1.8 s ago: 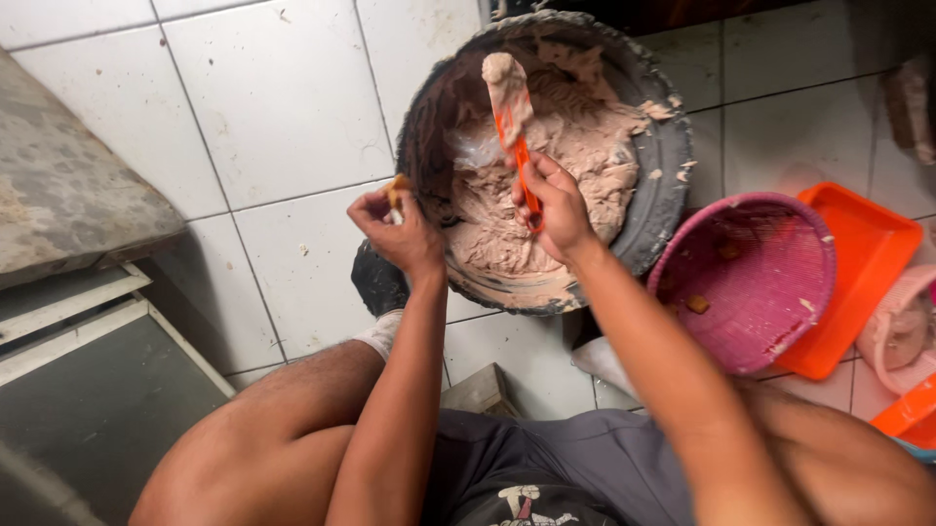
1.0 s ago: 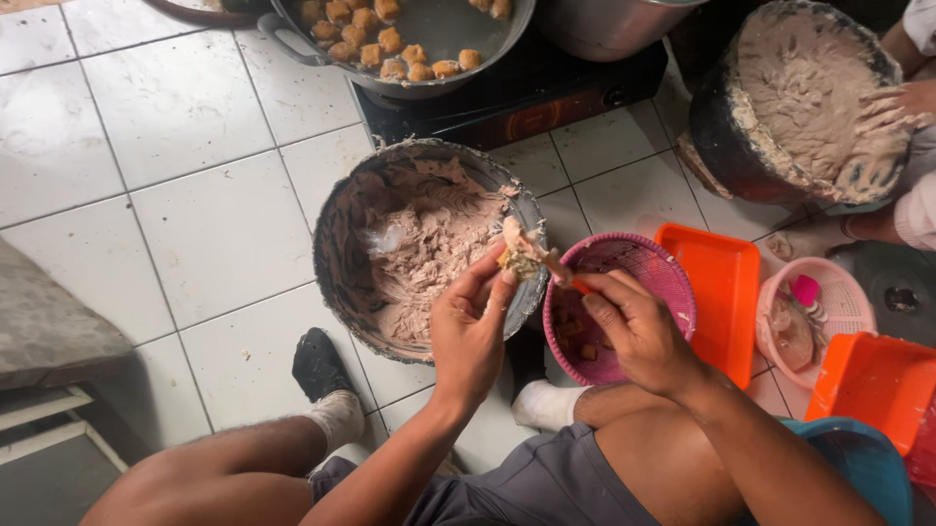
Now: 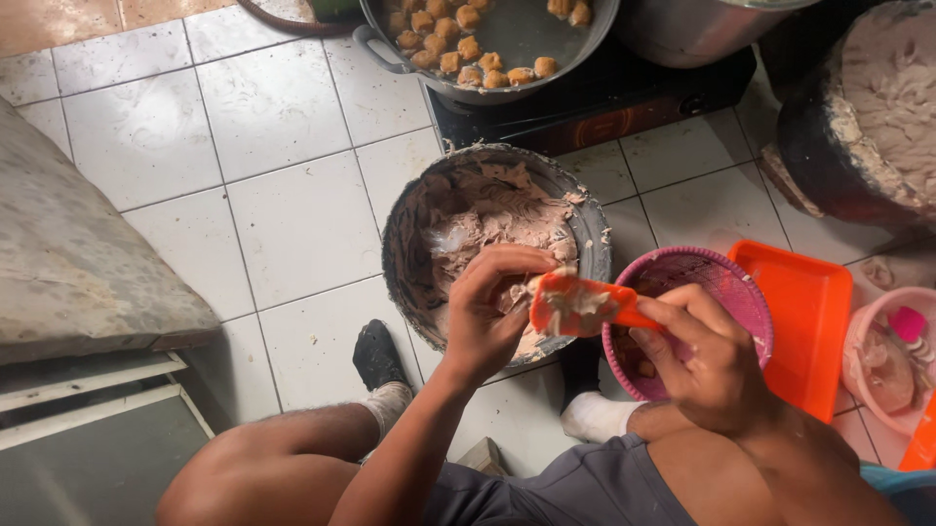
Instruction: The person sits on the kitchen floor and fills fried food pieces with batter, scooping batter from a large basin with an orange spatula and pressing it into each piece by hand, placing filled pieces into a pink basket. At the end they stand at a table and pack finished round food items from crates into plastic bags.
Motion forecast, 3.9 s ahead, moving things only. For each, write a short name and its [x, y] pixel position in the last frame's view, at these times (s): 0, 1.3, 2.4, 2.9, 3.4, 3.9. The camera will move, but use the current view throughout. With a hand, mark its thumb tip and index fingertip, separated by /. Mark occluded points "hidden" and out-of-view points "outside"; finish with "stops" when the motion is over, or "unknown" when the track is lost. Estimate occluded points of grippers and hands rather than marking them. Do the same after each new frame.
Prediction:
orange spatula: [597, 305] [580, 313] hidden [529, 363] hidden hidden
left hand: [556, 295]/[547, 263] [366, 147]/[373, 134] [536, 344]/[535, 332] outside outside outside
right hand: [643, 333]/[641, 304] [610, 321]/[607, 325] [535, 341]/[525, 319] [601, 316]/[570, 323] [76, 319]/[123, 327] outside

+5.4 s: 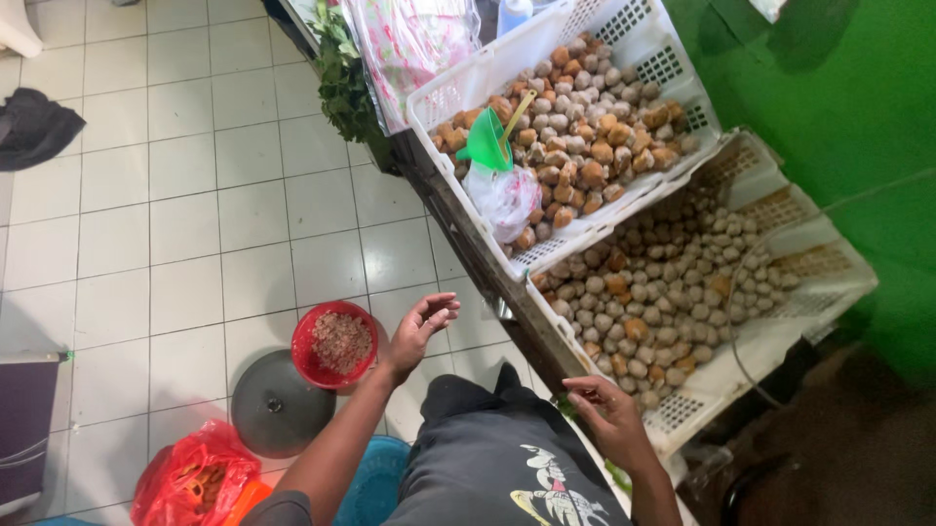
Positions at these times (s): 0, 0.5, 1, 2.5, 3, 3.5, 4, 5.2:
clear plastic bag with pink print: [420, 44] [420, 44] [420, 44] [427, 49] [430, 77] [441, 60] [581, 58] [515, 206]
left hand: [442, 313]/[451, 300] [405, 221]/[406, 189] [329, 74]/[335, 50] [434, 70]/[423, 14] [417, 65]/[408, 12] [423, 67]/[407, 14] [426, 60]/[424, 16] [479, 234]/[481, 221]
right hand: [574, 401]/[568, 385] [537, 281]/[532, 271] [509, 247]/[516, 232] [457, 46]/[455, 34] [441, 84]/[443, 80] [473, 35]/[477, 41] [636, 120]/[634, 125] [459, 220]/[492, 218]

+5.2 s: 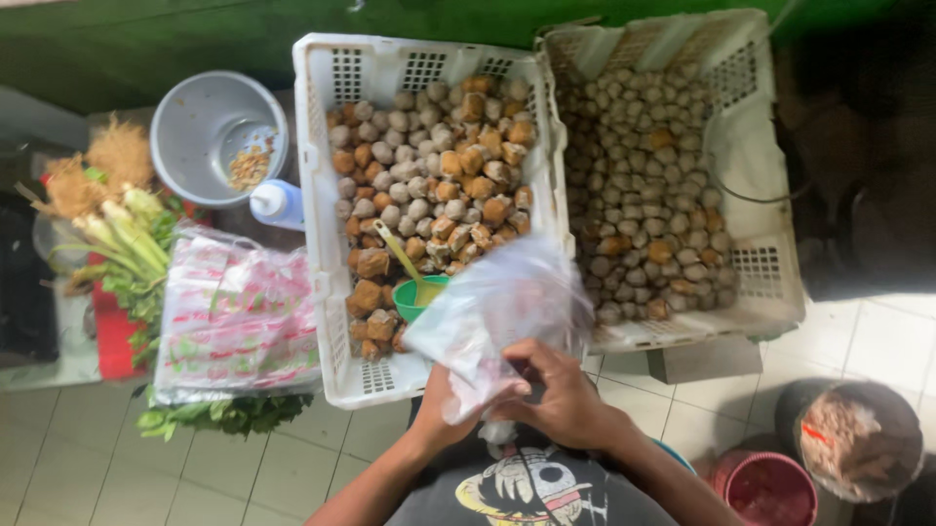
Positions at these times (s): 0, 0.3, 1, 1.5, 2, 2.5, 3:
clear plastic bag with pink print: [497, 321] [453, 347] [443, 351] [468, 304] [430, 323] [434, 336] [430, 348]
left hand: [519, 390]/[499, 371] [438, 404]/[436, 378] [442, 284]/[435, 263] [456, 395]/[447, 353] [364, 330]/[367, 300] [378, 358]/[377, 317] [375, 381]/[378, 344]
right hand: [502, 413]/[509, 367] [524, 371]/[536, 365] [501, 394]/[497, 398] [518, 265]/[508, 216] [518, 291]/[509, 289] [538, 153]/[526, 127] [552, 195]/[555, 174]

